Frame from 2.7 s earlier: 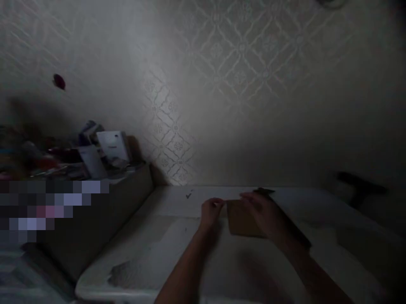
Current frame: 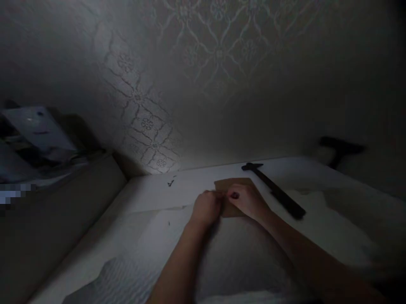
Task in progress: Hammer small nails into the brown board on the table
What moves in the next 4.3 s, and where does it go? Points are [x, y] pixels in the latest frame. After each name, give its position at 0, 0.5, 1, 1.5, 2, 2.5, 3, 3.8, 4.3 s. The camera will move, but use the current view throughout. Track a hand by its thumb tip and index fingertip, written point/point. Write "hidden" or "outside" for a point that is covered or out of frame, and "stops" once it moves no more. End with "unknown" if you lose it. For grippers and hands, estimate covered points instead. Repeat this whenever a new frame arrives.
dark hammer: [273, 187] [273, 187] [265, 181] [265, 176] [261, 187] [260, 195] stops
left hand: [220, 201]/[225, 201] [220, 200]/[225, 198] [225, 200]/[225, 191] [224, 198]/[223, 194] stops
right hand: [231, 196]/[229, 201] [232, 185]/[228, 186] [267, 188]/[267, 178] [261, 183]/[254, 178] [277, 207]/[261, 188] [277, 216]/[258, 197] unknown

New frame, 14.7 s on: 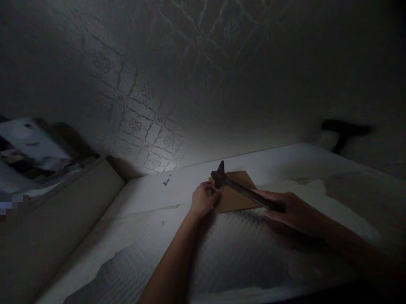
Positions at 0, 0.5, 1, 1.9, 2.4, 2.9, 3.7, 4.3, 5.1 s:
dark hammer: [246, 192] [246, 193] [247, 193] [251, 195] [252, 193] [247, 193] [247, 193] [248, 191] [262, 187]
left hand: [218, 194]/[219, 194] [219, 194]/[219, 194] [218, 194]/[218, 194] [219, 194]/[218, 193] [217, 195]/[218, 192] [216, 195]/[218, 193] [218, 194]/[218, 191] [217, 194]/[217, 192] [195, 184]/[199, 180]

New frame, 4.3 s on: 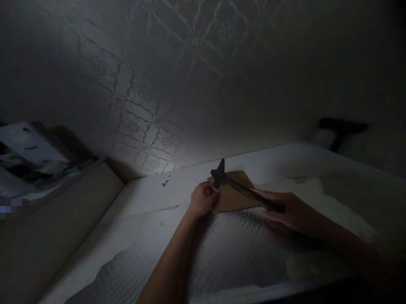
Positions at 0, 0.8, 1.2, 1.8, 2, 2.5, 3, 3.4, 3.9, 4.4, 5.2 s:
dark hammer: [246, 191] [260, 186] [266, 184] [274, 180] [277, 179] [287, 188] stops
small metal nail: hidden hidden hidden [164, 184] [164, 184] hidden hidden hidden hidden hidden [219, 189]
left hand: [215, 194]/[216, 192] [194, 184]/[198, 181] [161, 186]/[160, 185] [163, 188]/[163, 188] [167, 186]/[168, 186] [217, 179]/[216, 182] [217, 181]/[220, 183] [219, 181]/[218, 186] [219, 181]/[218, 183] [214, 184]/[211, 184] [217, 190]/[215, 186]

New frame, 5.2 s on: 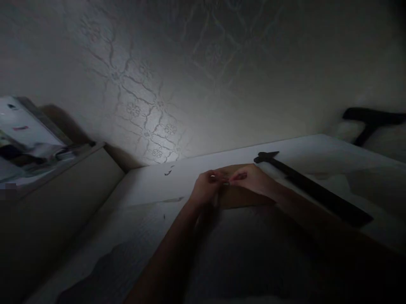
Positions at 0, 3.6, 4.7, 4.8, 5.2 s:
dark hammer: [306, 185] [292, 173] [269, 188] stops
right hand: [230, 183]/[229, 184] [296, 185]/[285, 171] [289, 211]/[271, 183] stops

